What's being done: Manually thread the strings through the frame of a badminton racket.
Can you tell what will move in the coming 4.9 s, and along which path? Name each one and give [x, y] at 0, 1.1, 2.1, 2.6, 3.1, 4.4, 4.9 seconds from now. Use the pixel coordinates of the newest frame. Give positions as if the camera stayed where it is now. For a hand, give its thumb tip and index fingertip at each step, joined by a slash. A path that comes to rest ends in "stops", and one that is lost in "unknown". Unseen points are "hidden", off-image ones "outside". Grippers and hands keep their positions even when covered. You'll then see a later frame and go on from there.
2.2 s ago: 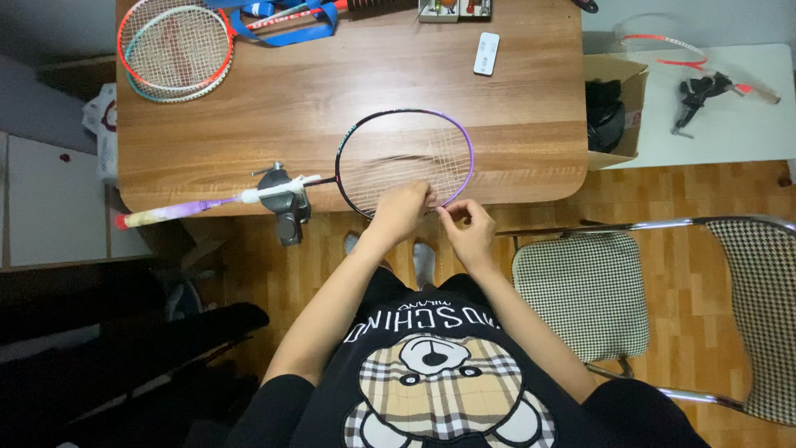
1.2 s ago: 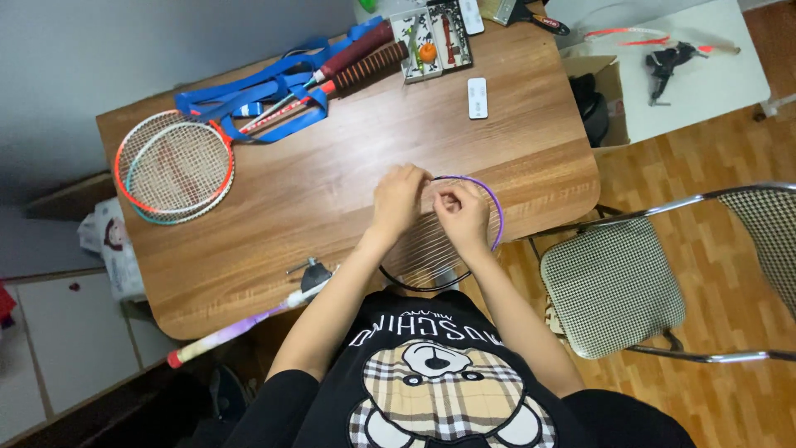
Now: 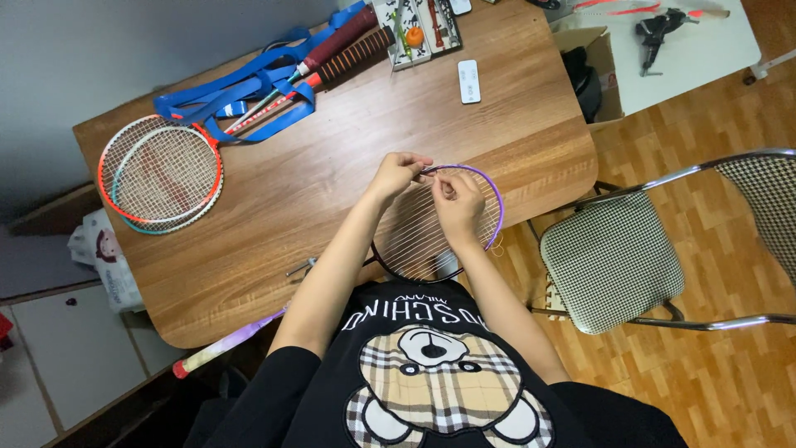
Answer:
thin cream racket string: [429, 175] [344, 170] [312, 233] [307, 186] [301, 174] [336, 193] [337, 142]
left hand: [421, 163]/[430, 162] [245, 128]/[246, 136] [295, 193]/[293, 198] [167, 193]/[173, 182] [211, 183]/[221, 172] [321, 185]/[335, 176] [209, 152]/[201, 134]
right hand: [437, 180]/[437, 177] [447, 162]/[424, 164] [351, 265]/[330, 257] [436, 169]/[429, 159] [409, 173]/[402, 156] [350, 235]/[350, 233] [469, 107]/[462, 94]

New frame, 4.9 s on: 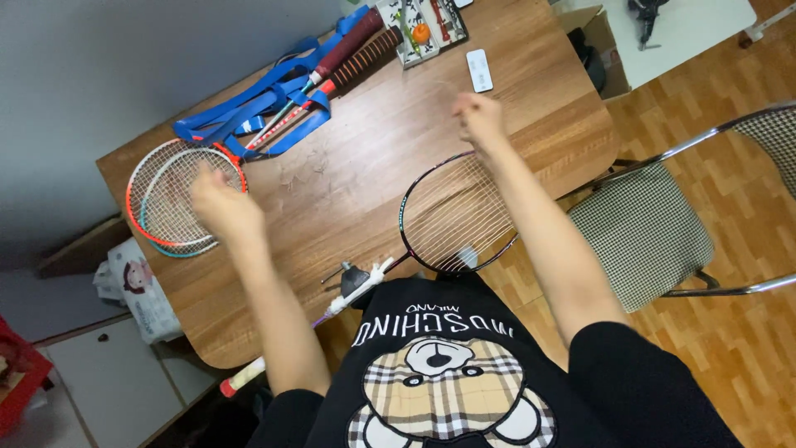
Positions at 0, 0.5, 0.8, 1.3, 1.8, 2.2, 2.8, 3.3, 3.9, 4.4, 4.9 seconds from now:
thin cream racket string: [336, 156] [389, 153] [369, 154] [371, 154] [369, 154] [371, 156] [369, 154] [367, 155] [371, 157] [431, 218] [477, 236]
left hand: [214, 178]/[205, 162] [439, 149]/[442, 152] [444, 154]/[446, 157] [446, 151]/[446, 155] [447, 151]/[447, 155] [447, 153]/[448, 156] [449, 155]/[447, 157] [454, 160]/[453, 155] [451, 169]/[450, 168] [435, 225]/[434, 224] [478, 259]/[487, 256]
right hand: [462, 108]/[453, 97] [472, 100]/[466, 114] [468, 98]/[462, 115] [466, 98]/[459, 115] [466, 98]/[459, 116] [464, 97]/[457, 116] [463, 96]/[456, 115] [463, 99]/[456, 116] [461, 100]/[454, 116] [446, 222]/[435, 214] [477, 227]/[474, 222]

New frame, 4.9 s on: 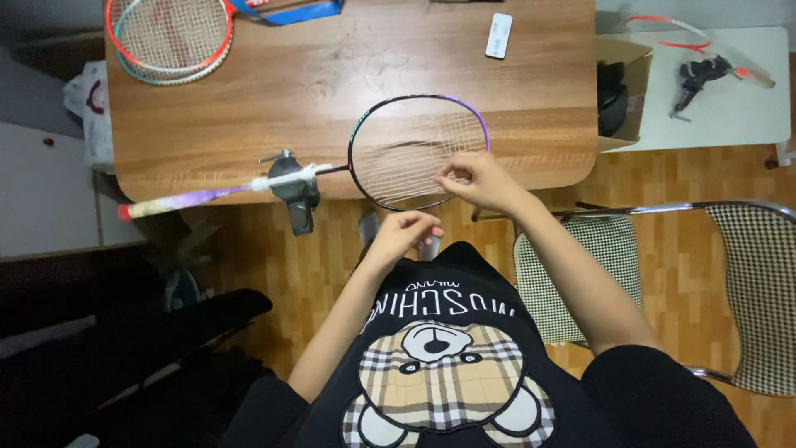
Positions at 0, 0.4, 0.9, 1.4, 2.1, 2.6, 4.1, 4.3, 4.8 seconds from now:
thin cream racket string: [438, 193] [445, 201] [447, 203] [448, 204] [444, 213] [467, 231] [451, 232] [443, 221] [462, 242]
left hand: [428, 215]/[438, 218] [440, 225]/[441, 202] [443, 225]/[445, 208] [447, 224]/[447, 206] [407, 211]/[411, 215] [360, 224]/[367, 221] [379, 235]/[382, 215] [384, 224]/[398, 227] [463, 250]/[466, 257]
right hand: [442, 183]/[441, 178] [452, 194]/[455, 188] [453, 197]/[455, 191] [453, 199]/[454, 194] [468, 233]/[460, 227] [492, 258]/[496, 269] [488, 240]/[486, 255] [481, 248]/[481, 262] [492, 260]/[488, 255]

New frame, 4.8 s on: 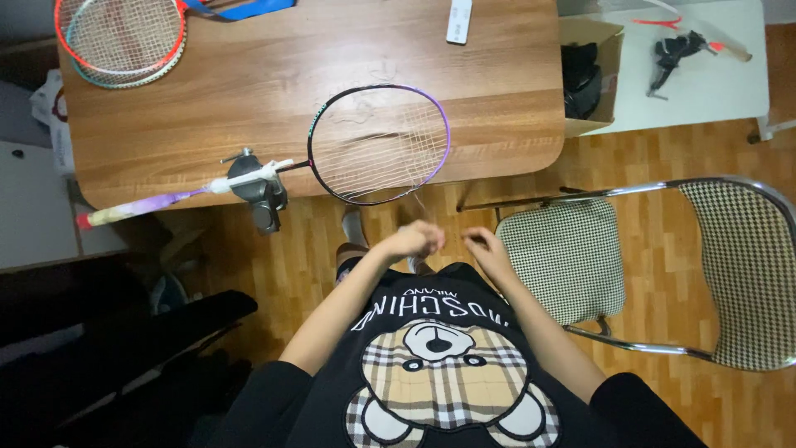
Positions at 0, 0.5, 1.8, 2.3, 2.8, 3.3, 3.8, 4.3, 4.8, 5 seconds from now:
thin cream racket string: [435, 224] [359, 269] [421, 207] [408, 192] [415, 199] [399, 189] [394, 198] [397, 187] [399, 179] [397, 177]
left hand: [437, 231]/[441, 238] [300, 275]/[304, 275] [359, 224]/[367, 208] [360, 265]/[352, 259] [360, 219]/[370, 218] [386, 206]/[394, 215] [389, 211]/[396, 213] [400, 207]/[403, 203] [394, 201]/[396, 191] [390, 195]/[395, 188]
right hand: [466, 240]/[462, 235] [471, 215]/[477, 230] [508, 268]/[510, 276] [412, 182]/[402, 192] [496, 261]/[505, 272] [404, 180]/[398, 193] [397, 207]/[395, 192] [398, 199]/[395, 194] [403, 179]/[405, 174] [401, 175]/[403, 172]

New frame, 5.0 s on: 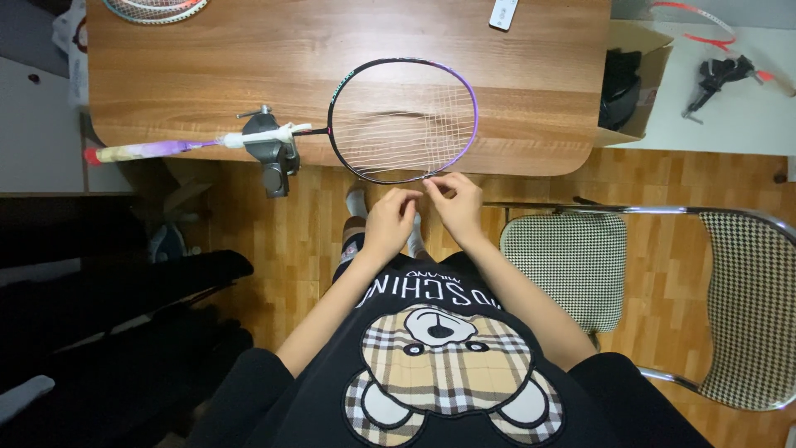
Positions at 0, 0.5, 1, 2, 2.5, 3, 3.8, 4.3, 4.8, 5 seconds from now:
thin cream racket string: [423, 184] [421, 176] [413, 120] [415, 97] [414, 96] [423, 95] [296, 63] [244, 59] [366, 113] [395, 104]
left hand: [414, 202]/[419, 195] [420, 169]/[413, 172] [413, 112]/[405, 116] [414, 80]/[425, 80] [418, 83]/[424, 85] [423, 92]/[420, 93] [220, 19]/[210, 2] [176, 4]/[195, 12] [366, 85]/[372, 87] [407, 87]/[406, 80]
right hand: [428, 183]/[430, 179] [423, 181]/[427, 177] [410, 130]/[415, 124] [416, 99]/[420, 104] [415, 97]/[418, 106] [418, 97]/[422, 105] [366, 113]/[361, 104] [400, 72]/[392, 60] [383, 98]/[370, 103] [385, 103]/[378, 98]

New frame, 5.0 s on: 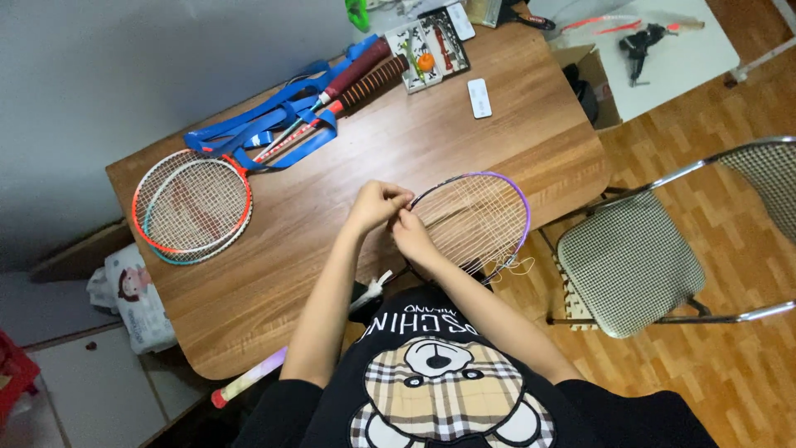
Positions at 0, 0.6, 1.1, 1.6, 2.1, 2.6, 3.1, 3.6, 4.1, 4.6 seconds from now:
thin cream racket string: [404, 212] [456, 227] [493, 247] [470, 252] [393, 201] [271, 239] [313, 253] [353, 259] [321, 226] [320, 220]
left hand: [408, 196]/[403, 191] [395, 173]/[400, 175] [390, 170]/[395, 175] [394, 171]/[397, 176] [262, 167]/[262, 158] [134, 281]/[150, 274] [271, 235]/[279, 225] [384, 252]/[387, 255] [286, 232]/[280, 234] [276, 218]/[289, 226]
right hand: [396, 216]/[388, 215] [512, 266]/[505, 266] [564, 295]/[573, 273] [515, 295]/[513, 295] [540, 318]/[544, 309] [426, 171]/[417, 167] [354, 246]/[352, 239] [345, 320]/[339, 315] [363, 250]/[355, 250] [411, 188]/[395, 182]

